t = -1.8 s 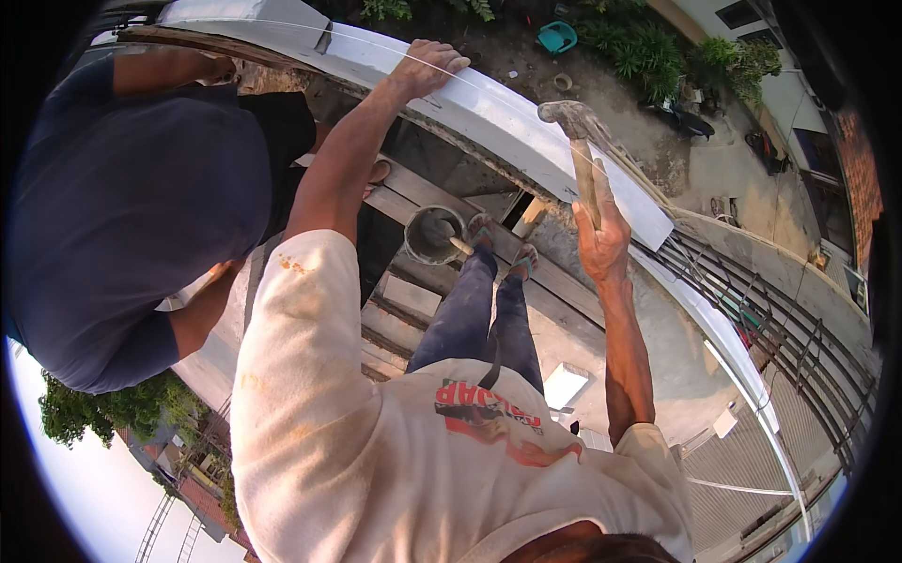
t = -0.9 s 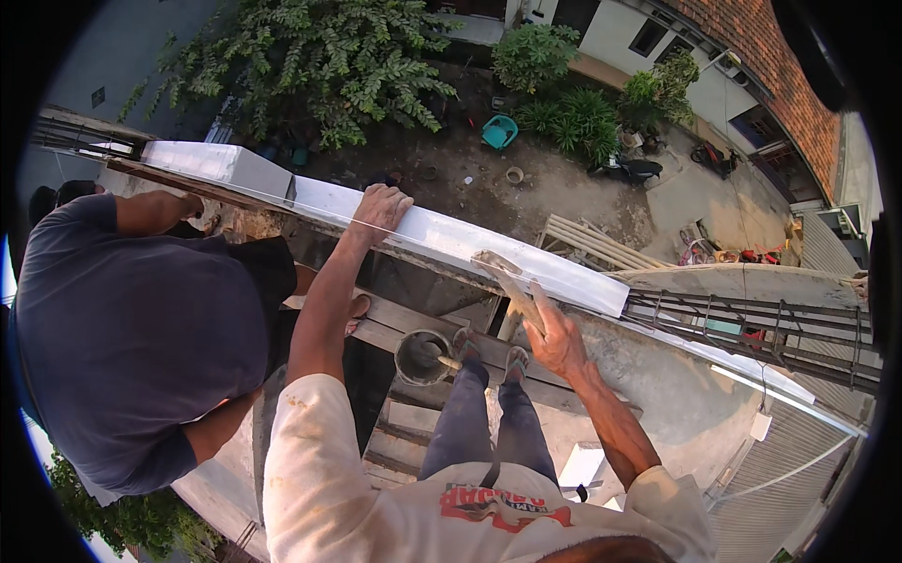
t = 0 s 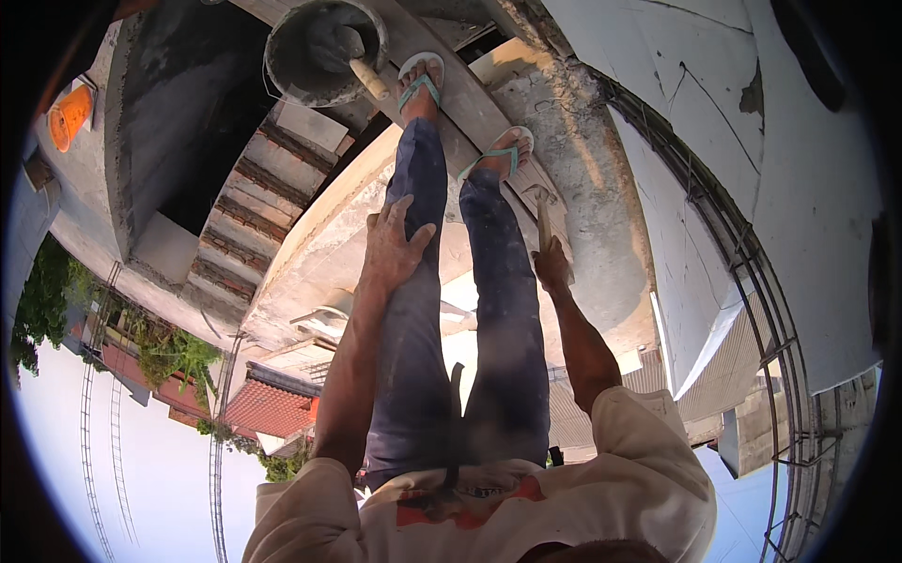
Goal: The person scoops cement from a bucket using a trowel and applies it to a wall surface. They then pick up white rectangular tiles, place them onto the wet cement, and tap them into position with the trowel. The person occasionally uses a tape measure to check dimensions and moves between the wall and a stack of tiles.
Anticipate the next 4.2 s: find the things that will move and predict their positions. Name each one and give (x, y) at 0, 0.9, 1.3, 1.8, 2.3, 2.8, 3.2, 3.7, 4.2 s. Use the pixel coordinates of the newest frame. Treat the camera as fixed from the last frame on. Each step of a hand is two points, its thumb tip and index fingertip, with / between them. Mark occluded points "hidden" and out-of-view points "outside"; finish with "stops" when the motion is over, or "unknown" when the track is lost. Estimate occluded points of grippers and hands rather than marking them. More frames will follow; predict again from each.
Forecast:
black cement bucket: (326, 53) (335, 26) (323, 82) (278, 338) (103, 320) (55, 318) (55, 287) hidden hidden
pointed trowel with wooden handle: (357, 62) (309, 31) (267, 122) outside hidden hidden hidden hidden hidden
left hand: (428, 228)/(408, 196) (285, 64)/(311, 55) (277, 82)/(296, 105) (148, 195)/(207, 211) (81, 209)/(120, 238) (62, 236)/(91, 259) (68, 238)/(91, 257) unknown
right hand: (536, 254)/(551, 235) (382, 65)/(405, 41) (461, 114)/(451, 74) (509, 359)/(505, 287) outside/(572, 415) unknown

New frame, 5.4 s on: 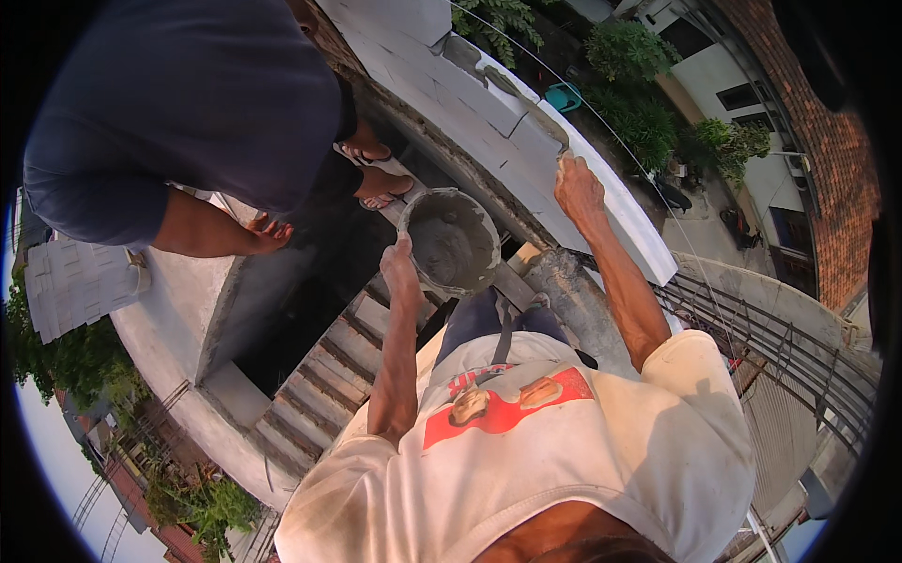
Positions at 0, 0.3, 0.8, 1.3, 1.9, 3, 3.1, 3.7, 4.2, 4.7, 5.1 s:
black cement bucket: (448, 242) (471, 224) (518, 207) (497, 217) (460, 241) (452, 262) (453, 259) (480, 232) (544, 239) (535, 236) (492, 248)
pointed trowel with wooden handle: (548, 128) (564, 182) (517, 254) (520, 228) (563, 141) (460, 75) (480, 96) (577, 198) (555, 257) (553, 274) (614, 197)
left hand: (402, 234)/(410, 251) (428, 201)/(427, 223) (489, 165)/(473, 187) (447, 193)/(456, 200) (415, 226)/(415, 245) (408, 253)/(412, 270) (406, 250)/(412, 267) (435, 209)/(437, 224) (525, 191)/(504, 208) (494, 200)/(490, 220) (450, 221)/(454, 231)
right hand: (557, 172)/(566, 156) (570, 230)/(580, 211) (549, 284)/(551, 275) (549, 271)/(558, 281) (567, 190)/(574, 180) (434, 95)/(443, 109) (456, 115)/(464, 127) (566, 230)/(560, 238) (566, 295)/(570, 285) (580, 316)/(583, 317) (614, 245)/(623, 227)

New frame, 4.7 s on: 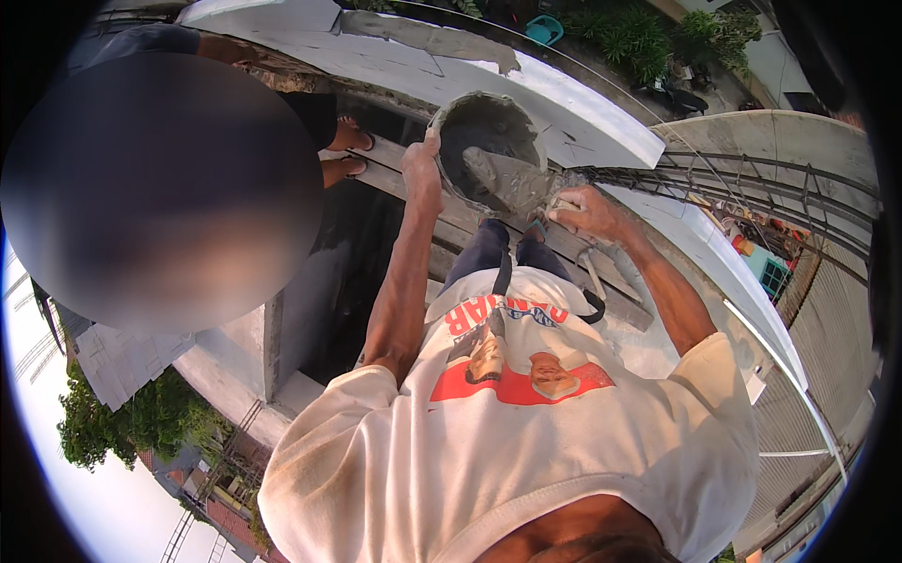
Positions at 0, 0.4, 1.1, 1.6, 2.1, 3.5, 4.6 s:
black cement bucket: (486, 152) (455, 179) (453, 181) (461, 170) (480, 162) (415, 216) (415, 231)
pointed trowel with wooden handle: (513, 183) (559, 90) (578, 122) (561, 112) (533, 170) (374, 40) (347, 12)
left hand: (431, 132)/(436, 152) (403, 166)/(413, 175) (398, 173)/(408, 184) (410, 157)/(421, 165) (431, 134)/(429, 156) (368, 232)/(380, 233) (373, 240)/(385, 235)
right hand: (556, 219)/(565, 220) (580, 137)/(584, 116) (564, 143)/(557, 152) (544, 136)/(555, 145) (556, 215)/(564, 204) (337, 73)/(339, 70) (294, 50)/(312, 35)

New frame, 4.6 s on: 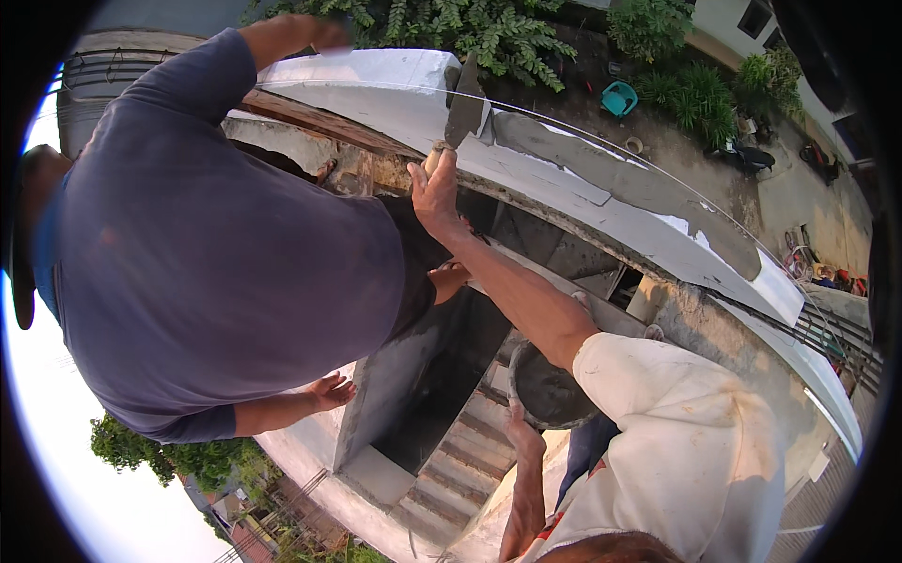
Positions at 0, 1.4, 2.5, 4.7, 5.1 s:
black cement bucket: (554, 384) (668, 364) (733, 361) stops
pointed trowel with wooden handle: (464, 110) (672, 380) (731, 378) stops
left hand: (512, 400)/(524, 392) (651, 353)/(640, 361) (720, 318)/(703, 316) outside/(764, 562) unknown
right hand: (415, 165)/(438, 148) (657, 416)/(659, 405) (696, 392)/(692, 388) outside outside

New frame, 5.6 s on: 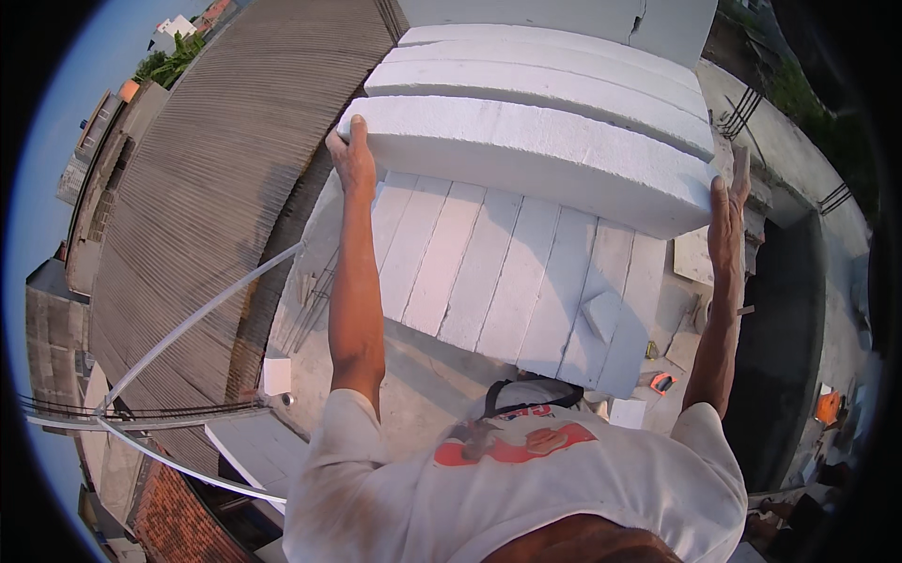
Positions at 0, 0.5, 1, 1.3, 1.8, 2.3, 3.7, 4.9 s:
white rectangular block: (528, 155) (531, 215) (564, 284) (611, 465) (633, 542) (577, 534) outside hidden
left hand: (359, 119)/(345, 128) (386, 220)/(378, 144) (421, 197)/(450, 154) (638, 413)/(704, 437) outside (639, 522)/(646, 543) (737, 470)/(738, 463) unknown
right hand: (713, 181)/(738, 148) (603, 269)/(579, 192) (622, 449)/(663, 384) (531, 556)/(589, 550) (561, 554)/outside (530, 554)/outside outside unknown

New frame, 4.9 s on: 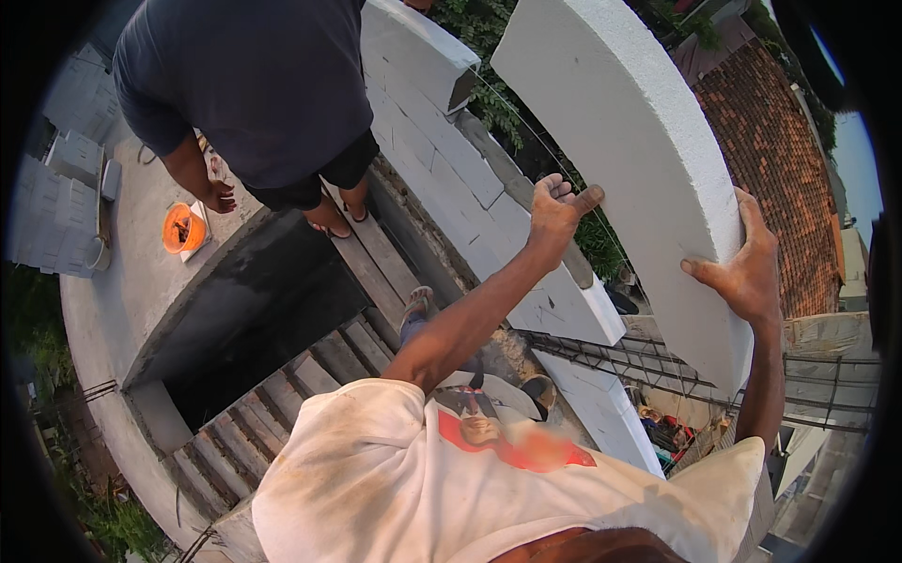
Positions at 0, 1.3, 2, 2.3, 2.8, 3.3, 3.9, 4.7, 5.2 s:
claw hammer with wooden handle: (501, 427) (501, 427) (501, 427) (501, 427) (501, 427) (501, 427) (501, 427) (498, 430) (464, 426)
white rectangular block: (641, 169) (542, 178) (540, 191) (538, 187) (520, 167) (538, 188) stops
left hand: (599, 192)/(562, 181) (496, 156)/(514, 180) (495, 158)/(509, 174) (501, 158)/(510, 172) (470, 168)/(467, 181) (411, 310)/(403, 319) (420, 317)/(420, 299) (399, 347)/(424, 309) (423, 337)/(438, 315)
right hand: (695, 268)/(724, 191) (559, 197)/(580, 161) (557, 202)/(575, 162) (554, 201)/(573, 161) (543, 200)/(573, 154) (458, 353)/(480, 345) (459, 390)/(467, 401) (491, 419)/(496, 420) (463, 417)/(457, 420)

